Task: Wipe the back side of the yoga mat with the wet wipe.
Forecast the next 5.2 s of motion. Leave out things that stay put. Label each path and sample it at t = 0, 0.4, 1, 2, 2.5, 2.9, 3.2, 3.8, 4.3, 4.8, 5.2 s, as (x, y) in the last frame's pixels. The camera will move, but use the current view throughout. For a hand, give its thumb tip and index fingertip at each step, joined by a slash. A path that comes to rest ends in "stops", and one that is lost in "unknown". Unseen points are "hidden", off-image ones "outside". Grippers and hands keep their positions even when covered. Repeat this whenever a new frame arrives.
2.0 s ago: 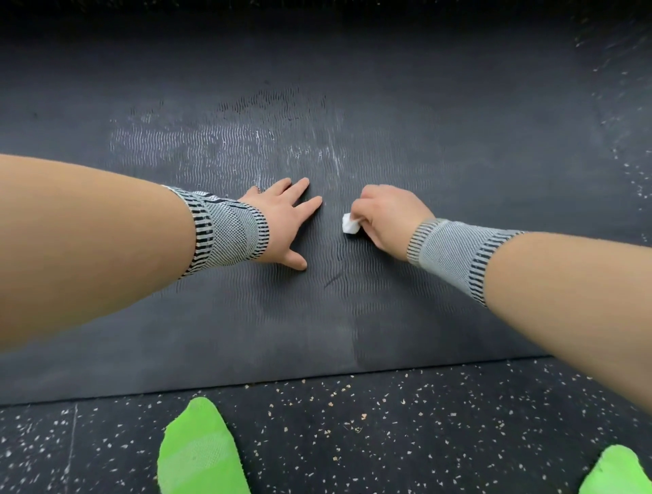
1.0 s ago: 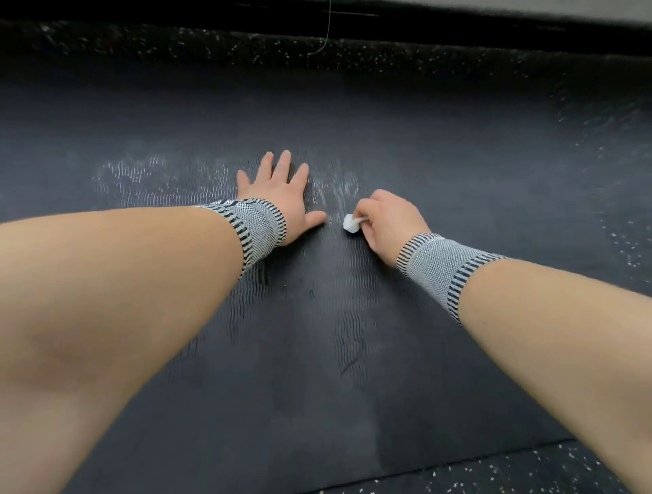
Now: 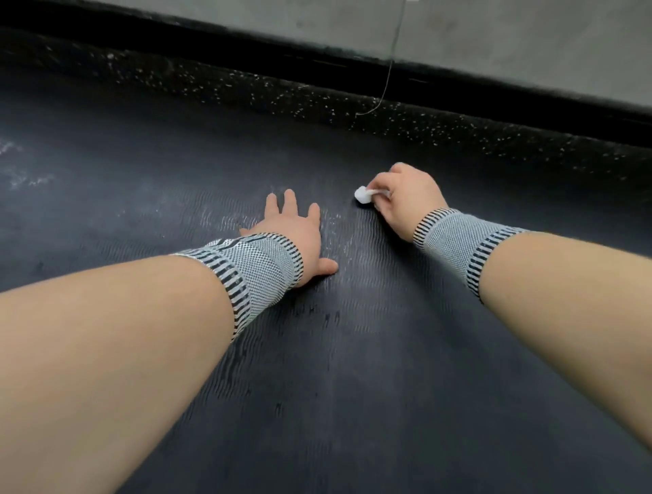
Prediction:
small folded white wet wipe: (364, 195) (368, 141) (347, 170) (341, 208) (339, 226) (344, 215) (340, 252) (342, 265) (331, 331) (317, 398) outside
left hand: (336, 262)/(313, 197) (335, 265)/(313, 201) (333, 265)/(312, 202) (333, 265)/(311, 201) (334, 263)/(313, 198) (335, 263)/(314, 196) (331, 275)/(313, 205) (306, 328)/(306, 251) (297, 386)/(307, 293) (288, 424)/(304, 322) (275, 470)/(301, 355)
right hand: (374, 189)/(368, 185) (380, 134)/(373, 130) (356, 163)/(346, 158) (352, 206)/(341, 201) (348, 222)/(339, 218) (353, 214)/(344, 207) (352, 245)/(343, 238) (351, 262)/(343, 250) (343, 331)/(340, 320) (332, 391)/(327, 378) outside

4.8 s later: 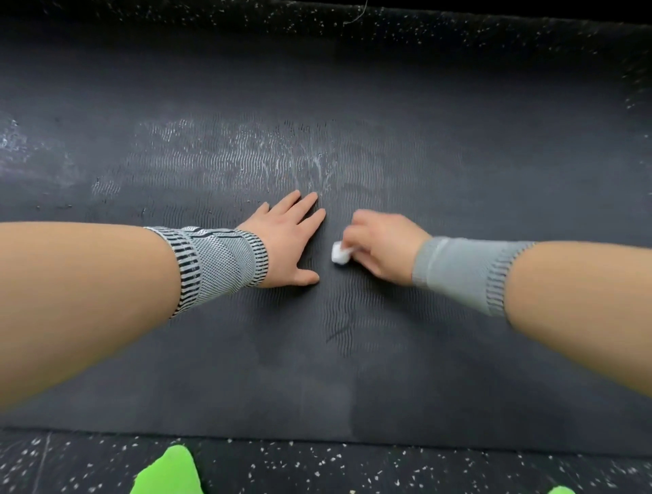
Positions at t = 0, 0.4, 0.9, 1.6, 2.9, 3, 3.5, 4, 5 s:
small folded white wet wipe: (340, 254) (336, 329) (333, 392) (338, 380) (308, 439) (309, 396) (308, 389) (311, 398) (314, 286)
left hand: (319, 277)/(321, 202) (314, 308)/(323, 226) (301, 340)/(320, 255) (274, 346)/(303, 263) (247, 347)/(280, 268) (249, 346)/(282, 267) (253, 336)/(286, 261) (253, 328)/(284, 254) (277, 273)/(284, 210)
right hand: (351, 244)/(346, 239) (347, 325)/(342, 322) (342, 389)/(328, 385) (355, 377)/(338, 372) (324, 427)/(312, 426) (325, 382)/(310, 384) (320, 377)/(309, 377) (325, 386)/(318, 388) (331, 284)/(322, 289)

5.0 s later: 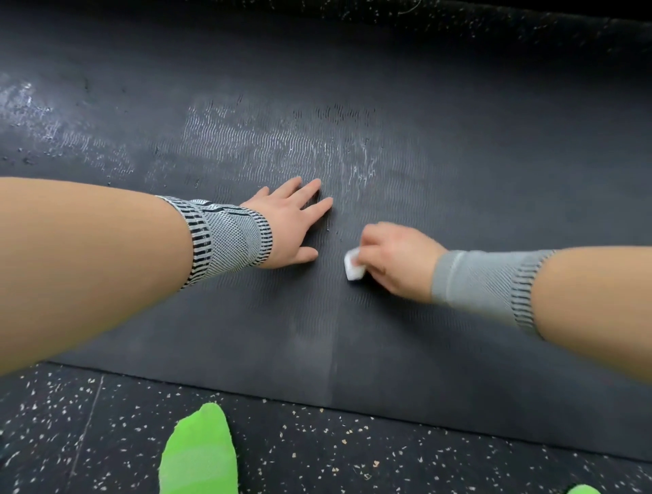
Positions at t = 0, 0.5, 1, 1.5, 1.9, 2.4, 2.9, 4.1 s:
small folded white wet wipe: (354, 265) (358, 211) (367, 162) (374, 126) (382, 103) (371, 81) (368, 52) (355, 31)
left hand: (318, 250)/(329, 191) (326, 232)/(331, 179) (335, 182)/(327, 134) (345, 119)/(319, 81) (349, 123)/(317, 74) (346, 136)/(319, 75) (346, 140)/(319, 79) (345, 142)/(318, 80)
right hand: (371, 265)/(361, 268) (371, 206)/(360, 207) (375, 156)/(368, 155) (380, 119)/(375, 119) (392, 95)/(386, 90) (379, 72)/(374, 70) (376, 44)/(371, 41) (361, 19)/(358, 20)

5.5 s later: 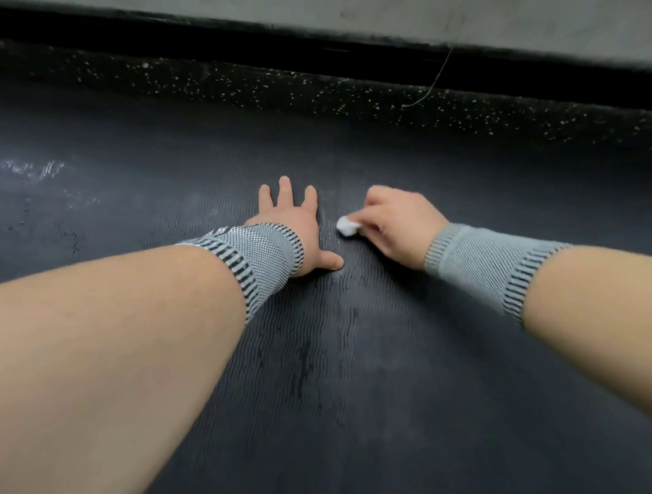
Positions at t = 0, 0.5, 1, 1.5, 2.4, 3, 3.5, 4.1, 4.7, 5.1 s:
small folded white wet wipe: (347, 226) (345, 251) (340, 310) (332, 357) outside outside outside outside outside (288, 463)
left hand: (342, 262)/(309, 182) (337, 271)/(309, 184) (311, 296)/(302, 232) (305, 384)/(311, 287) (276, 472)/(303, 355) outside/(288, 391) outside/(264, 410) outside/(246, 411) outside/(237, 408) outside/(246, 401)
right hand: (355, 219)/(343, 216) (356, 247)/(354, 242) (352, 312)/(352, 304) (349, 363)/(351, 354) outside/(319, 483) outside outside outside outside (308, 467)/(296, 451)

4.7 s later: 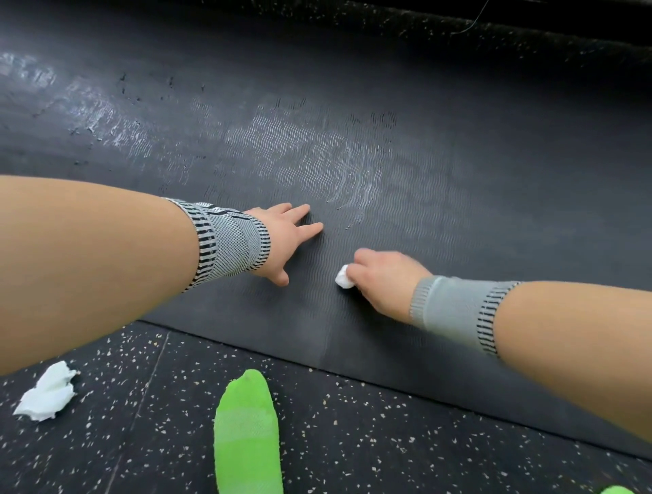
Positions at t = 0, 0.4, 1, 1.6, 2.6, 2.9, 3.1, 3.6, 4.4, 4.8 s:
small folded white wet wipe: (344, 277) (353, 255) (366, 205) (375, 171) (390, 98) (403, 47) (403, 47) (404, 48) (403, 48) (397, 41)
left hand: (286, 280)/(320, 218) (292, 278)/(325, 218) (323, 252)/(338, 200) (338, 214)/(347, 173) (336, 88)/(305, 76) (340, 91)/(305, 79) (340, 90)/(305, 81) (339, 95)/(303, 88) stops
right hand: (363, 281)/(354, 277) (367, 255)/(358, 250) (377, 203)/(372, 201) (387, 171)/(380, 169) (399, 92)/(393, 93) (412, 43)/(407, 42) (410, 43)/(406, 43) (411, 50)/(405, 46) (410, 48)/(407, 47) (403, 41)/(396, 39)

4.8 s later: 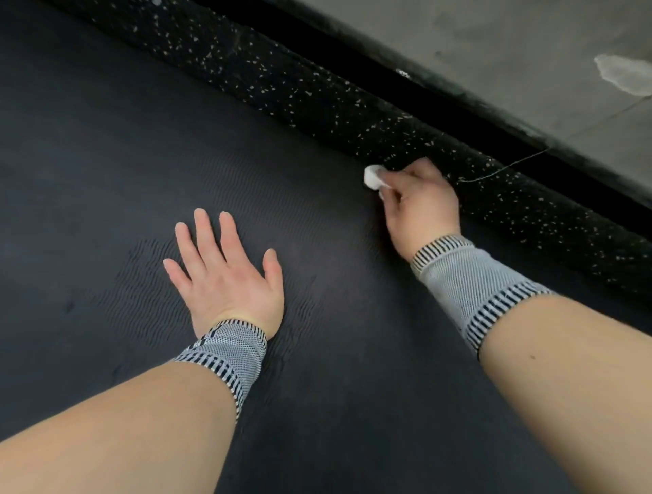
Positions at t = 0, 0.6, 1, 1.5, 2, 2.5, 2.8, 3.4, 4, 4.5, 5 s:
small folded white wet wipe: (375, 177) (354, 182) (349, 174) (332, 188) (302, 223) (278, 245) (289, 192) (266, 195) (288, 170) (266, 217) (238, 262)
left hand: (265, 252)/(216, 220) (264, 251)/(217, 217) (262, 251)/(215, 215) (264, 251)/(216, 218) (264, 251)/(215, 218) (259, 253)/(217, 218) (258, 255)/(218, 219) (261, 256)/(221, 218) (248, 253)/(215, 209) (247, 390)/(147, 335) (246, 391)/(149, 335)
right hand: (382, 184)/(375, 170) (364, 192)/(360, 175) (360, 183)/(357, 167) (344, 200)/(344, 190) (318, 237)/(312, 225) (300, 255)/(290, 245) (302, 205)/(298, 190) (283, 200)/(273, 186) (300, 177)/(301, 164) (282, 227)/(277, 215) (256, 273)/(240, 261)

